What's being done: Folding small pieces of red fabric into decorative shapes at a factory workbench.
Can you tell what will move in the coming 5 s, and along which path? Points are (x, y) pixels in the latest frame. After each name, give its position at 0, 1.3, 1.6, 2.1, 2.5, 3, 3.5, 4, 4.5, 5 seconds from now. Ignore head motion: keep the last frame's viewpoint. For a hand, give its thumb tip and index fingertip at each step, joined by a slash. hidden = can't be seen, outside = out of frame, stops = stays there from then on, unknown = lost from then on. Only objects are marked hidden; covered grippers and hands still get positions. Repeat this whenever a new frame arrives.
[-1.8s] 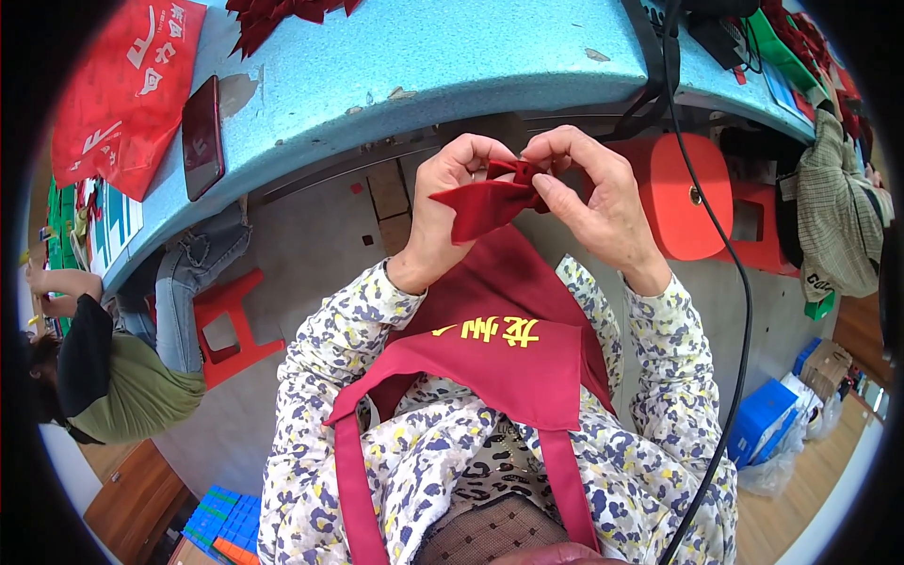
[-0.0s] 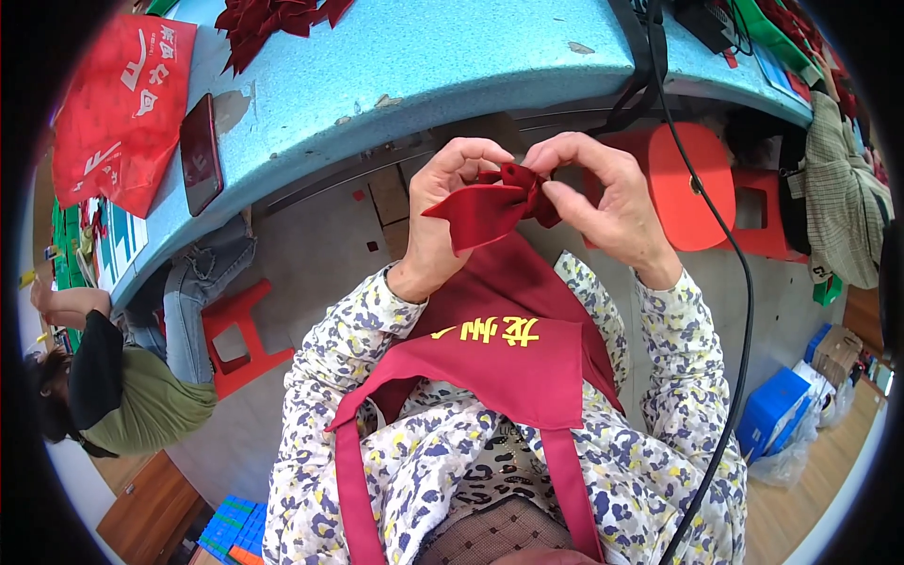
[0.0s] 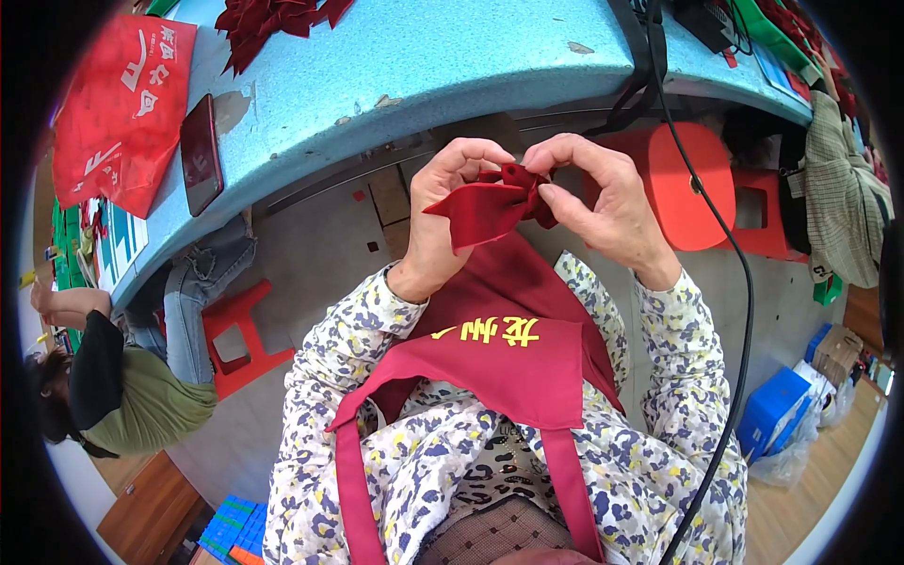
dark red velvet ribbon bow: (497, 203) (520, 187) (514, 175) (500, 190) (508, 194) (507, 200) (505, 204) (497, 209) (487, 257) (474, 260)
left hand: (510, 187)/(504, 160) (523, 165)/(528, 153) (523, 162)/(523, 145) (518, 189)/(506, 157) (529, 191)/(521, 164) (527, 190)/(519, 151) (530, 198)/(524, 169) (516, 210)/(505, 182) (497, 231)/(491, 213) (491, 229)/(488, 220)
right hand: (552, 186)/(540, 166) (570, 171)/(563, 155) (568, 168)/(561, 151) (564, 171)/(556, 161) (574, 171)/(568, 159) (572, 170)/(568, 158) (564, 168)/(565, 155) (566, 176)/(560, 170) (532, 229)/(529, 205) (512, 217)/(515, 208)

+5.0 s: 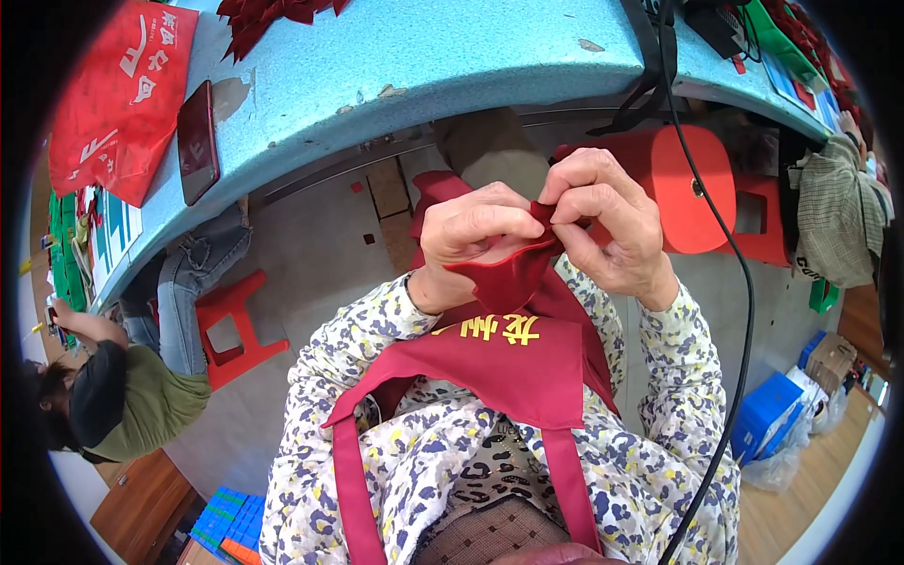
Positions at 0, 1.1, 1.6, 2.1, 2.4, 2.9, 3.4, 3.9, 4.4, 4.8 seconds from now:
dark red velvet ribbon bow: (517, 266) (517, 255) (527, 257) (542, 186) (563, 193) (542, 197) (523, 185) (513, 193) (499, 202) (491, 211)
left hand: (534, 234)/(536, 225) (528, 229)/(518, 203) (538, 226)/(529, 195) (541, 169)/(544, 141) (556, 176)/(557, 159) (531, 188)/(536, 170) (509, 180)/(522, 163) (504, 185)/(510, 171) (487, 195)/(501, 178) (481, 203)/(499, 187)
right hand: (557, 222)/(565, 215) (559, 227)/(550, 224) (568, 233)/(557, 223) (632, 163)/(615, 159) (616, 179)/(601, 180) (622, 182)/(617, 170) (598, 198)/(604, 183) (567, 199)/(579, 182) (551, 209)/(549, 194) (549, 218)/(547, 210)

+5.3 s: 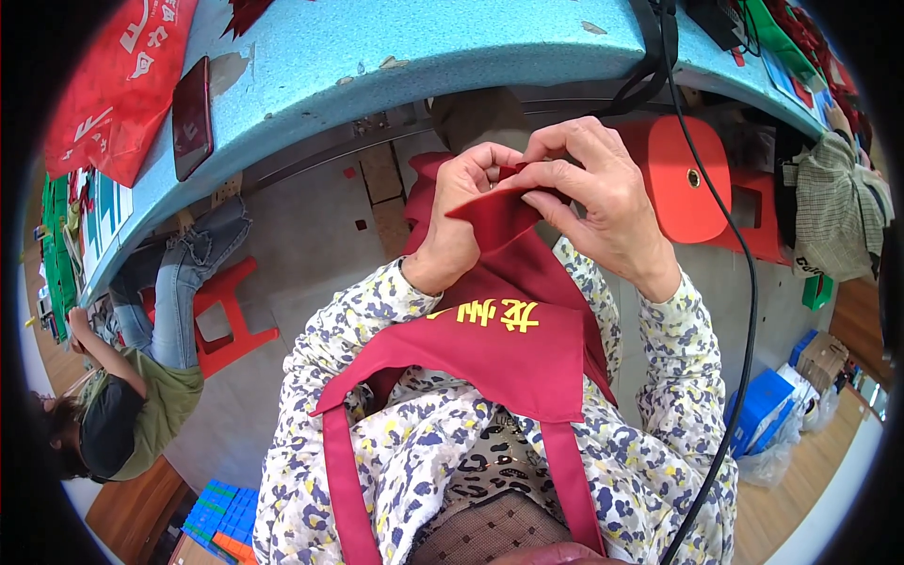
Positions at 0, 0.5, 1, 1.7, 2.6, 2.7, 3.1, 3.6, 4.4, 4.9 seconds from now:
dark red velvet ribbon bow: (500, 212) (486, 185) (524, 183) (550, 184) (543, 180) (536, 181) (525, 190) (526, 193) (506, 201) (505, 201)
left hand: (527, 165)/(528, 158) (518, 196)/(519, 184) (526, 187)/(525, 163) (550, 185)/(548, 160) (537, 183)/(536, 159) (532, 182)/(531, 160) (526, 189)/(527, 169) (525, 195)/(526, 171) (508, 203)/(510, 179) (505, 203)/(507, 177)
right hand: (543, 194)/(539, 178) (526, 186)/(524, 173) (597, 178)/(599, 168) (607, 190)/(610, 180) (595, 175)/(592, 173) (591, 179)/(589, 176) (584, 193)/(587, 185) (584, 190)/(586, 187) (564, 196)/(563, 190) (557, 206)/(560, 201)

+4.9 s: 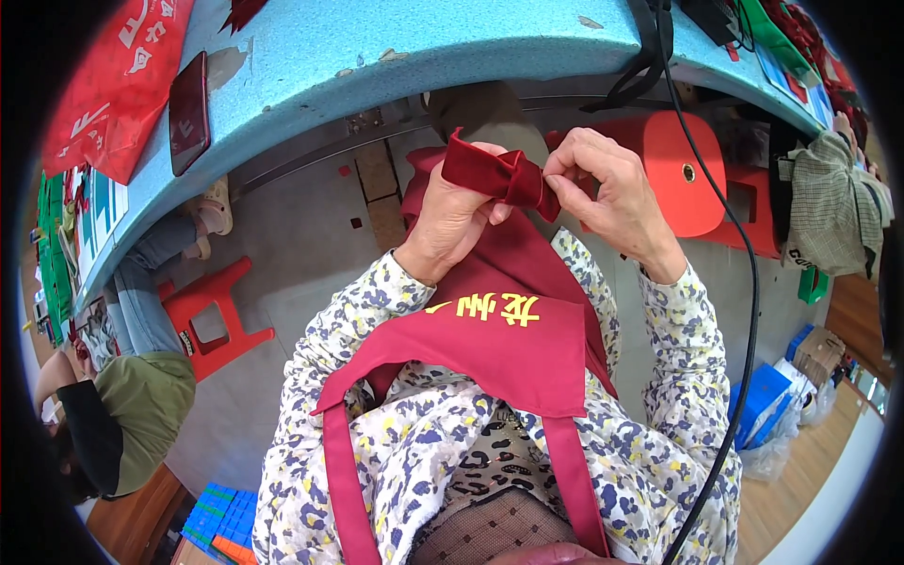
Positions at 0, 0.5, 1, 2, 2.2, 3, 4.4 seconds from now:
dark red velvet ribbon bow: (501, 177) (499, 174) (495, 164) (480, 168) (452, 162) (439, 191) (429, 217)
left hand: (502, 179)/(504, 152) (505, 175)/(509, 150) (493, 171)/(495, 143) (478, 171)/(479, 145) (464, 168)/(462, 146) (434, 179)/(447, 165) (452, 204)/(452, 185)
right hand: (559, 181)/(562, 175) (557, 178)/(559, 175) (558, 153)/(561, 150) (540, 166)/(544, 155) (503, 179)/(502, 172) (502, 182)/(487, 169) (468, 242)/(468, 197)

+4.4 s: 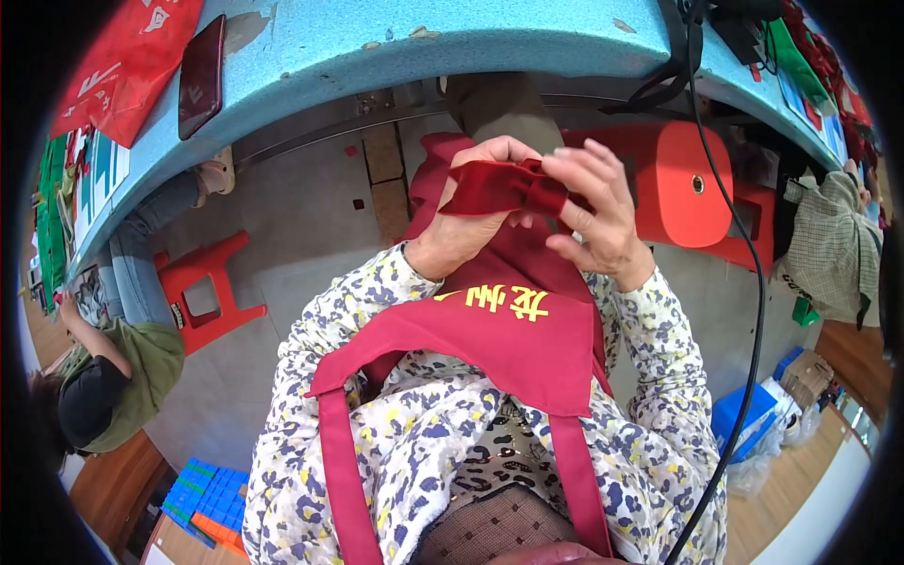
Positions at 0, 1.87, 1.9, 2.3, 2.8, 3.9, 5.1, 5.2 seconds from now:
dark red velvet ribbon bow: (511, 189) (583, 169) (581, 170) (585, 168) (609, 163) (555, 180) (625, 173) (624, 167)
left hand: (540, 179)/(538, 159) (586, 156)/(581, 131) (585, 156)/(579, 131) (592, 157)/(583, 130) (608, 150)/(602, 125) (548, 164)/(557, 156) (630, 151)/(636, 132) (629, 155)/(632, 139)
right hand: (555, 222)/(557, 174) (626, 176)/(650, 154) (620, 177)/(646, 154) (620, 173)/(645, 153) (644, 160)/(669, 143) (611, 196)/(594, 147) (662, 183)/(660, 144) (663, 182)/(666, 145)

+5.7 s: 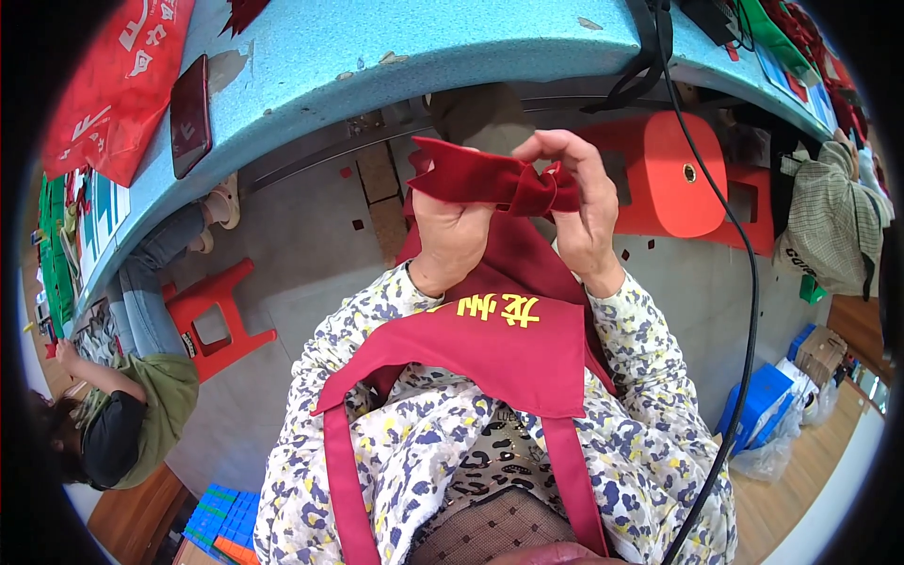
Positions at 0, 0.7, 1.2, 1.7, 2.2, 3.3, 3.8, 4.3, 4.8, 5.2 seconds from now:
dark red velvet ribbon bow: (503, 181) (508, 174) (518, 164) (529, 190) (541, 175) (544, 202) (545, 165) (507, 166) (507, 184) (517, 210)
left hand: (498, 179)/(494, 160) (510, 178)/(496, 147) (504, 167)/(509, 156) (516, 177)/(529, 168) (528, 174)/(528, 153) (542, 178)/(535, 167) (517, 154)/(517, 152) (488, 153)/(492, 154) (500, 180)/(499, 152) (493, 185)/(505, 173)
right hand: (553, 188)/(548, 144) (572, 186)/(545, 146) (557, 189)/(538, 153) (576, 183)/(559, 164) (573, 170)/(572, 136) (591, 202)/(575, 158) (577, 182)/(579, 139) (548, 187)/(525, 153) (552, 187)/(537, 165) (534, 197)/(537, 178)

